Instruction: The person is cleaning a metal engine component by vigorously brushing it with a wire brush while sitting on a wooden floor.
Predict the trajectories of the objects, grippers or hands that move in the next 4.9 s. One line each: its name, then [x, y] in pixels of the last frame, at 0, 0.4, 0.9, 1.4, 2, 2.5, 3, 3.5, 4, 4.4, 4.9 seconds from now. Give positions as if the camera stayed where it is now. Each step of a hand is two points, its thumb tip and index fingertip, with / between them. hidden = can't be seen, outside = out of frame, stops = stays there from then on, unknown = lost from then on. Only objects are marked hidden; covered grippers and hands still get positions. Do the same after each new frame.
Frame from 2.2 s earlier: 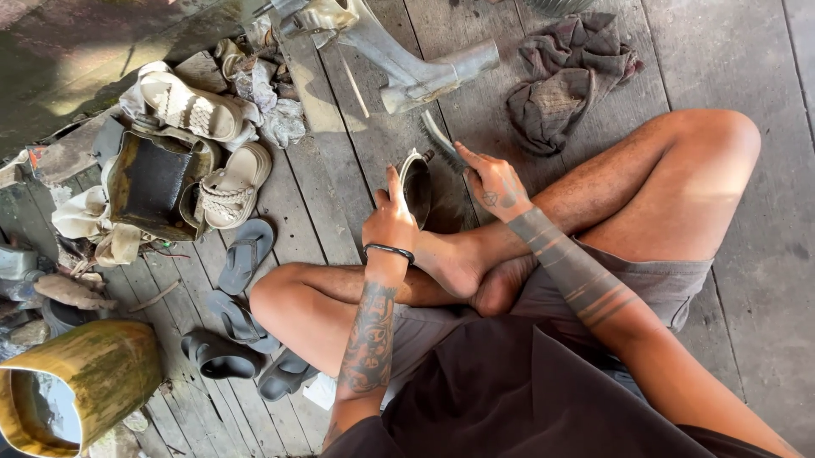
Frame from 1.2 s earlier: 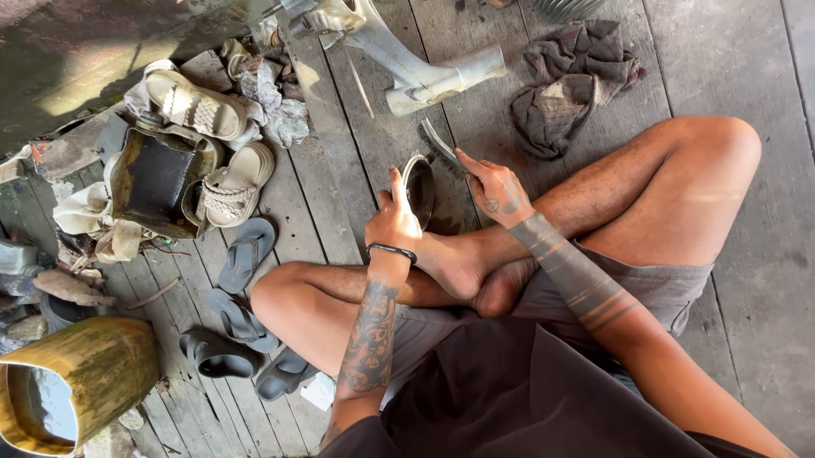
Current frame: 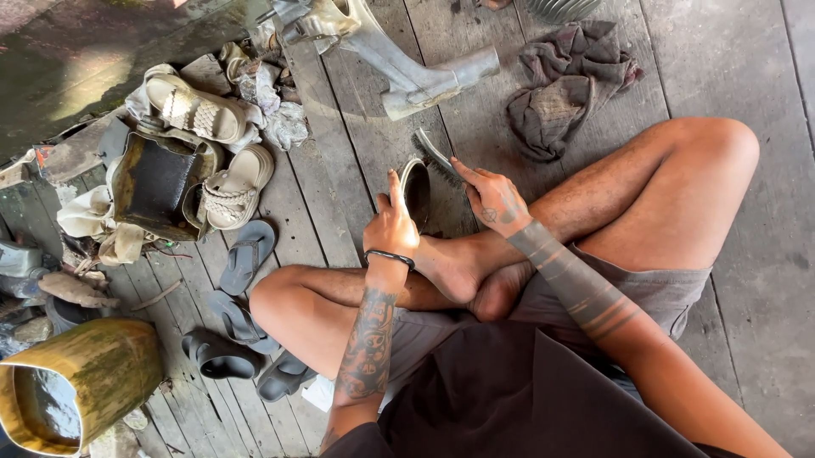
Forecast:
round metal engine cover: [414, 193] [417, 194] [418, 193] [419, 191] [415, 193] [414, 194] [380, 230] [372, 253] [381, 256] [383, 219] [394, 207]
wire brush: [441, 158] [439, 155] [438, 138] [437, 150] [442, 147] [447, 143] [465, 125] [463, 125] [460, 125] [457, 129] [426, 161]
left hand: [405, 221]/[390, 172] [405, 220]/[393, 173] [406, 220]/[394, 174] [406, 221]/[396, 173] [403, 221]/[390, 172] [402, 221]/[388, 174] [365, 263]/[330, 220] [351, 284]/[308, 249] [358, 283]/[318, 239] [372, 242]/[351, 203] [366, 216]/[360, 191]
right hand: [468, 183]/[455, 158] [469, 182]/[454, 157] [466, 174]/[451, 148] [465, 180]/[453, 154] [468, 178]/[455, 153] [473, 173]/[461, 148] [482, 160]/[479, 132] [479, 160]/[476, 132] [478, 159]/[476, 132] [472, 163]/[467, 134] [458, 181]/[440, 162]

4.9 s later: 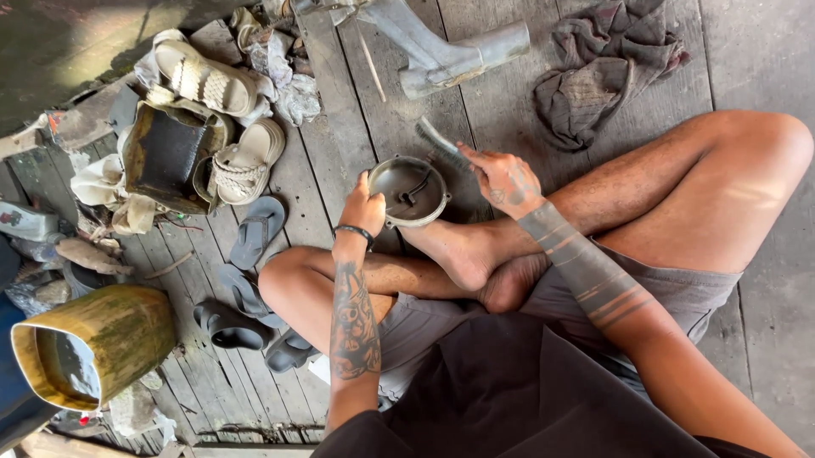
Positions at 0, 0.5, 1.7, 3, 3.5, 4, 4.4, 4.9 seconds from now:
round metal engine cover: [407, 191] [409, 191] [412, 190] [408, 185] [411, 185] [415, 183] [398, 186] [388, 155]
wire brush: [443, 144] [449, 142] [448, 153] [430, 131] [447, 149] [443, 137] [486, 117] [497, 111]
left hand: [379, 200]/[373, 173] [380, 198]/[373, 171] [377, 194]/[367, 177] [380, 194]/[366, 177] [383, 191]/[369, 171] [384, 190]/[372, 170] [377, 206]/[354, 174] [386, 192]/[367, 156]
right hand: [476, 167]/[458, 146] [481, 169]/[461, 148] [485, 177]/[463, 151] [475, 161]/[450, 140] [485, 170]/[460, 148] [487, 166]/[464, 147] [511, 147]/[501, 122] [524, 141]/[515, 114]

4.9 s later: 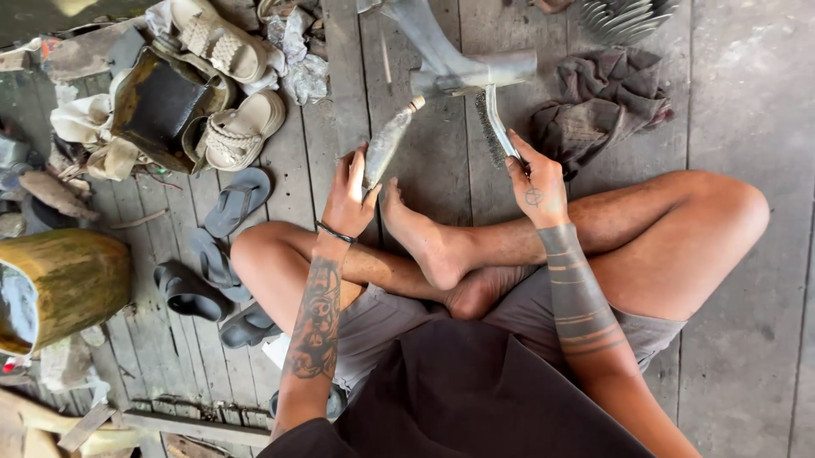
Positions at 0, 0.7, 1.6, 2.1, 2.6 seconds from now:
round metal engine cover: [386, 146] [413, 143] [416, 145] [413, 157] [433, 166]
wire brush: [497, 127] [488, 129] [475, 134] [490, 129] [491, 138]
left hand: [377, 182]/[366, 143] [380, 173]/[394, 139] [388, 164]/[375, 152] [400, 185]/[387, 149] [413, 180]/[414, 159]
right hand: [515, 160]/[513, 133] [503, 159]/[502, 132] [495, 163]/[489, 138] [505, 162]/[503, 143] [504, 160]/[500, 153]

